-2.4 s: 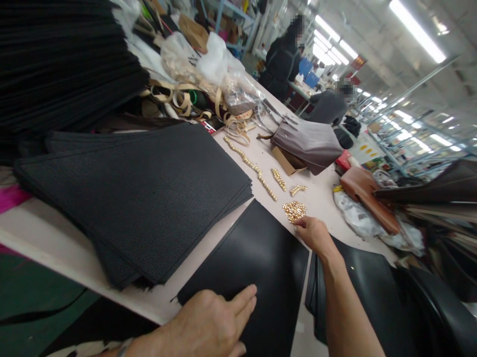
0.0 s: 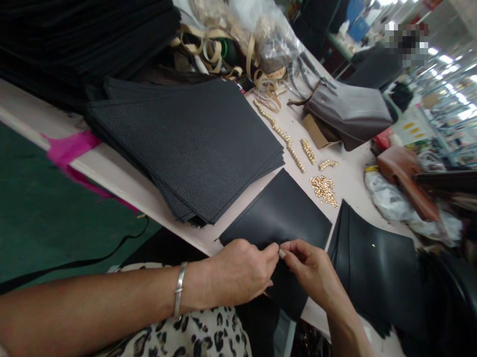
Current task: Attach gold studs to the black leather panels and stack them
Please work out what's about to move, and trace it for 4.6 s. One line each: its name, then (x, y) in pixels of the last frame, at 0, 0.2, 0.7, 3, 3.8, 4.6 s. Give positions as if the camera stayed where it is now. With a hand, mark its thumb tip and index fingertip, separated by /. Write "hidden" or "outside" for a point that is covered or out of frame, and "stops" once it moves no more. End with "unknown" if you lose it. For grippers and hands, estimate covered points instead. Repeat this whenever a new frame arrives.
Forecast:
black leather panel: (280, 233) (280, 233) (279, 229) (292, 322) (375, 263) (375, 263)
gold stud cap: (280, 248) (280, 249) (283, 253) (262, 312) (375, 244) (375, 244)
handful of gold stud posts: hidden hidden hidden hidden (247, 278) (232, 264)
left hand: (271, 283)/(277, 259) (271, 280)/(277, 259) (269, 279)/(276, 262) (250, 348)/outside (251, 286)/(285, 236) (236, 258)/(245, 264)
right hand: (282, 250)/(277, 253) (281, 248)/(278, 253) (282, 249)/(284, 250) (349, 321)/(330, 296) (339, 298)/(338, 286) (239, 271)/(233, 248)

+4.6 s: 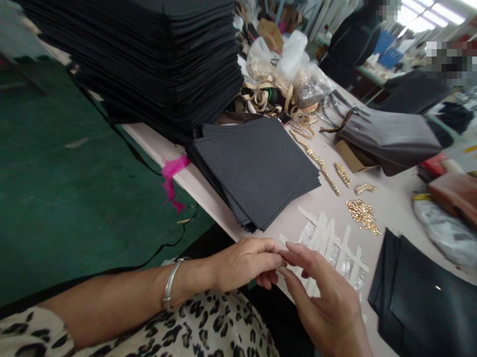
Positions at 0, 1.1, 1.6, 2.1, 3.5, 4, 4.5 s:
black leather panel: (257, 169) (257, 169) (257, 169) (257, 169) (234, 192) (234, 195) (325, 263)
handful of gold stud posts: (282, 265) (279, 260) (258, 250) (234, 239) (191, 210) (255, 257) (310, 298)
gold stud post: hidden hidden hidden (273, 215) (234, 194) hidden hidden
left hand: (287, 259)/(291, 268) (280, 262)/(281, 263) (263, 262)/(267, 260) (243, 246)/(246, 249) (217, 207)/(228, 196) (229, 224)/(244, 208) (297, 291)/(326, 274)

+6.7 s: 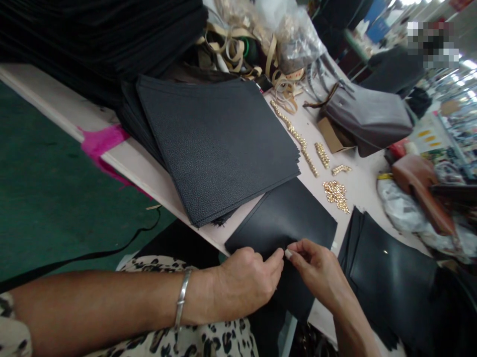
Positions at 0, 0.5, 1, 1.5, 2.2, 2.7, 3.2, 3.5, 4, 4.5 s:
black leather panel: (287, 238) (277, 243) (278, 242) (409, 284) stops
black leather panel: (216, 144) (216, 144) (216, 144) (216, 144) (216, 144) (216, 144) (200, 167) (206, 168) (210, 183) (260, 241)
gold stud cap: (286, 250) (278, 255) (267, 249) (396, 255) stops
handful of gold stud posts: hidden hidden hidden (274, 276) (239, 261) (116, 196) (103, 193) hidden hidden hidden
gold stud post: hidden hidden hidden hidden hidden (221, 140) (207, 164) (204, 161) hidden hidden
right hand: (289, 251)/(287, 255) (299, 221)/(304, 213) (334, 220)/(334, 218) unknown

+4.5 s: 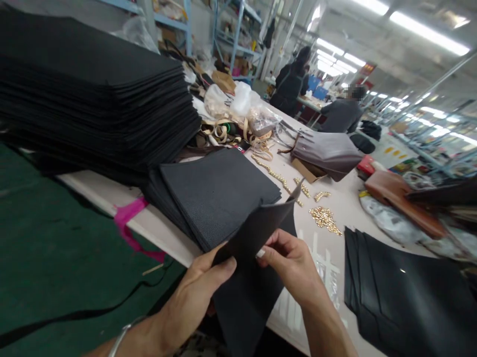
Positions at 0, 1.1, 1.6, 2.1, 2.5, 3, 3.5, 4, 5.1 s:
black leather panel: (253, 268) (276, 284) (273, 281) (295, 285) (287, 280) (285, 276) (289, 284) (290, 277) (297, 284)
gold stud cap: hidden hidden hidden hidden hidden hidden (321, 230) (296, 294) (297, 296)
left hand: (235, 257)/(243, 250) (269, 269)/(269, 281) (281, 285)/(285, 283) (275, 315)/(306, 296) (282, 337)/(299, 301) (284, 315)/(296, 304) (283, 323)/(294, 311) (284, 323)/(295, 311) (287, 325)/(296, 311)
right hand: (255, 247)/(260, 250) (294, 284)/(292, 284) (293, 282)/(300, 286) (334, 274)/(332, 264) (340, 241)/(333, 234) (324, 226)/(321, 230) (323, 233)/(322, 235) (303, 298)/(299, 301) (299, 291)/(301, 302)

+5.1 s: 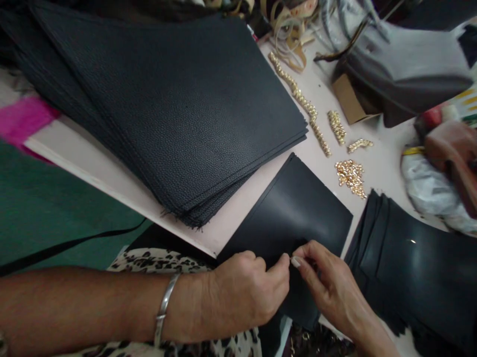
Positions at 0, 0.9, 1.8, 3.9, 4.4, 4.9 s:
black leather panel: (291, 233) (295, 230) (295, 229) (407, 270) (386, 259) (413, 275)
gold stud cap: (292, 258) (292, 258) (291, 256) (411, 241) (396, 231) (418, 239)
right hand: (298, 258)/(296, 265) (297, 260)/(296, 268) (294, 255)/(297, 264) (471, 308)/(464, 303) (413, 254)/(421, 260) (375, 229)/(380, 219)

